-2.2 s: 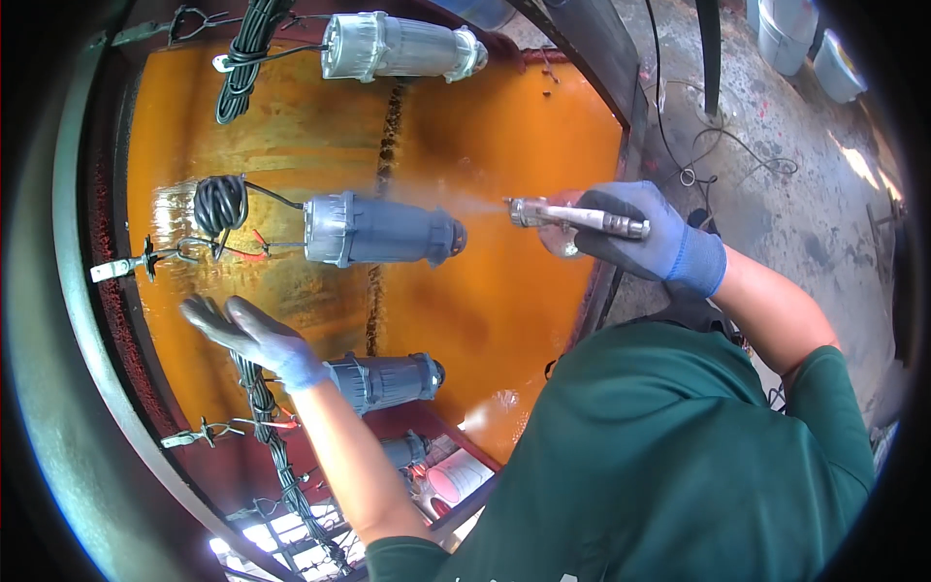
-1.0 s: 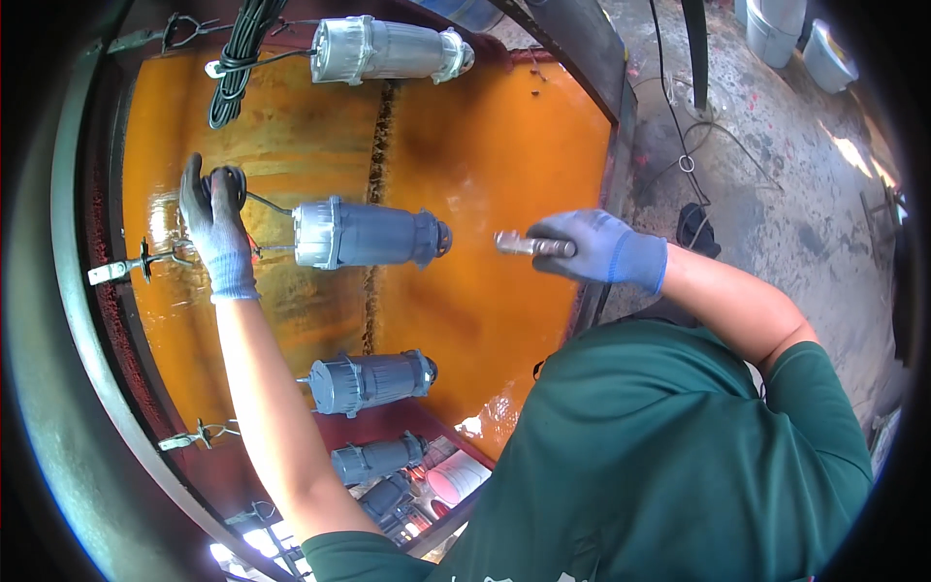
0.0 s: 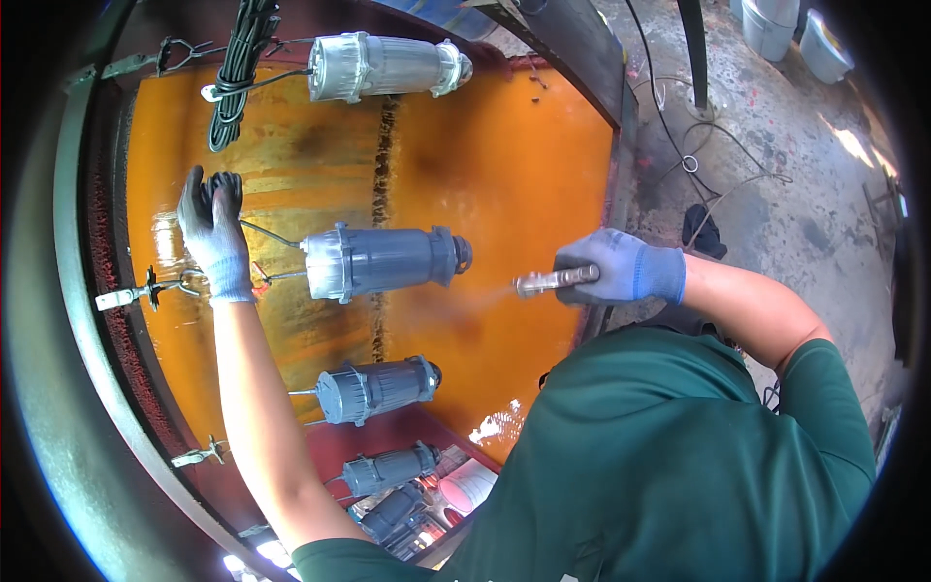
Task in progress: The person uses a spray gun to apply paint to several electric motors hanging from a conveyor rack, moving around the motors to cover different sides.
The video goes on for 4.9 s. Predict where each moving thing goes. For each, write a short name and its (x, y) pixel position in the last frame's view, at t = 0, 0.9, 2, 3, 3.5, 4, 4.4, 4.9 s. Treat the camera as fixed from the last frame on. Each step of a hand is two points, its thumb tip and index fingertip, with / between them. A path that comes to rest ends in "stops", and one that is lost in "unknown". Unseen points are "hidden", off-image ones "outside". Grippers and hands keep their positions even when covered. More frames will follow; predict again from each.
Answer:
metal paint spray gun: (556, 281) (539, 236) (438, 245) (313, 152) (282, 185) (301, 170) (317, 174) (357, 193)
blue-gray electric motor with coiled cable: (383, 260) (356, 227) (259, 316) (291, 310) (271, 319) stops
left hand: (218, 190)/(198, 172) (254, 365)/(226, 362) (226, 296)/(208, 282) (245, 364)/(230, 359) (512, 384)/(521, 382) (583, 425)/(587, 424) (575, 398)/(578, 397) (586, 413)/(589, 411)
right hand: (564, 290)/(568, 274) (540, 236)/(545, 228) (460, 249)/(442, 219) (346, 188)/(334, 148) (298, 210)/(290, 168) (310, 185)/(306, 166) (333, 176)/(314, 159) (374, 184)/(338, 165)

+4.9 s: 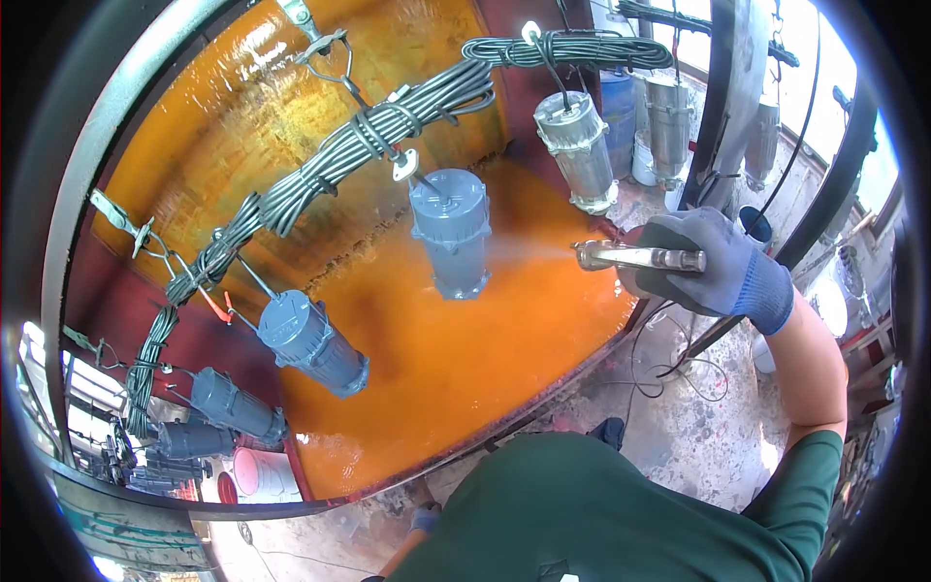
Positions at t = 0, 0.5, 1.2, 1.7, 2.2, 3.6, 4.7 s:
metal paint spray gun: (634, 259) (608, 157) (627, 255) (637, 288) (614, 309) (602, 276) (561, 254)
blue-gray electric motor with coiled cable: (452, 233) (452, 233) (452, 233) (466, 233) (445, 227) (427, 248) (427, 248)
left hand: (437, 501)/(438, 501) (446, 487)/(447, 487) (361, 282)/(333, 245) (389, 144)/(365, 93) (282, 186)/(275, 166) (438, 400)/(444, 398) (437, 471)/(440, 472)
right hand: (652, 270)/(648, 238) (616, 201)/(613, 166) (643, 276)/(647, 249) (642, 311)/(638, 285) (611, 326)/(610, 310) (606, 294)/(606, 268) (565, 283)/(575, 266)

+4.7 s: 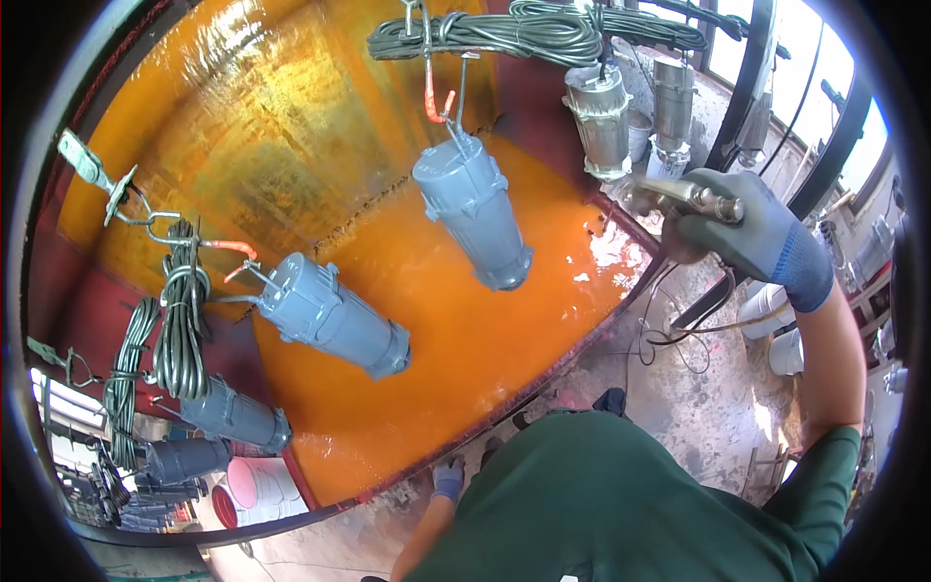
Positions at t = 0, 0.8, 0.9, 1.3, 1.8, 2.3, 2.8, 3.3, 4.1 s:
metal paint spray gun: (678, 201) (687, 347) (686, 346) (682, 343) (758, 153) (657, 60) (596, 96) (661, 202) (699, 284)
blue-gray electric motor with coiled cable: (473, 211) (473, 208) (472, 208) (479, 213) (501, 208) (501, 179) (496, 182) (515, 195) (524, 183)
left hand: (460, 456)/(462, 457) (349, 75)/(364, 29) (350, 77)/(366, 33) (359, 100)/(365, 56) (345, 127)/(358, 84) (377, 127)/(387, 88) (371, 129)/(379, 91) (361, 134)/(373, 95) (386, 127)/(391, 90)
right hand: (689, 228)/(686, 214) (681, 358)/(677, 342) (680, 360)/(677, 344) (675, 359)/(672, 343) (764, 178)/(744, 160) (723, 104)/(670, 56) (617, 131)/(600, 103) (689, 222)/(666, 192) (709, 300)/(715, 256)

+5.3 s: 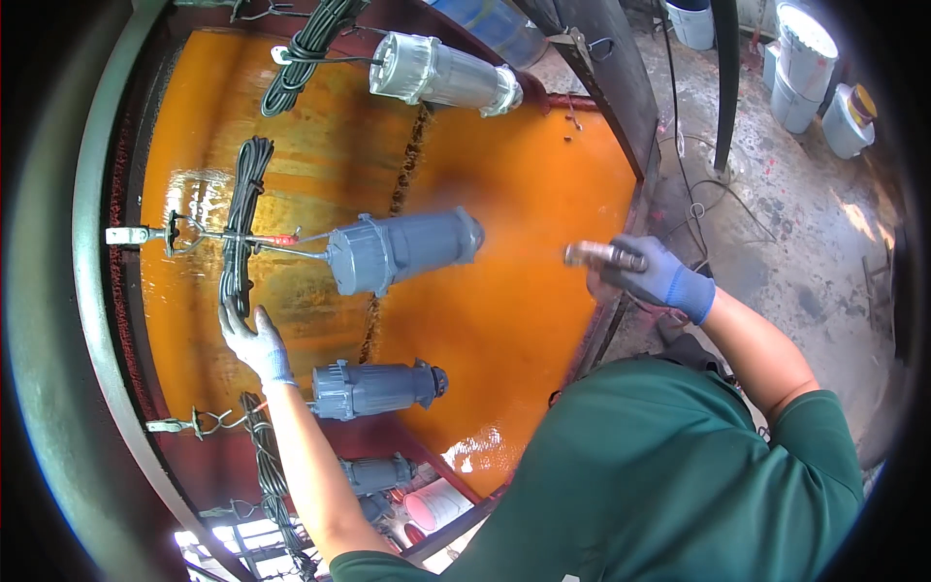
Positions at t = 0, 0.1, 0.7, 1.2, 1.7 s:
metal paint spray gun: (604, 259) (596, 286) (572, 221) (552, 266) (619, 260)
blue-gray electric motor with coiled cable: (403, 247) (406, 251) (376, 233) stops
left hand: (257, 308)/(228, 296) (255, 307)/(228, 295) (377, 383)/(382, 375) (521, 455)/(524, 455) (540, 460)/(543, 462)
right hand: (608, 271)/(614, 261) (605, 294)/(608, 281) (580, 254)/(582, 233) (568, 282)/(563, 255) (620, 276)/(624, 254)

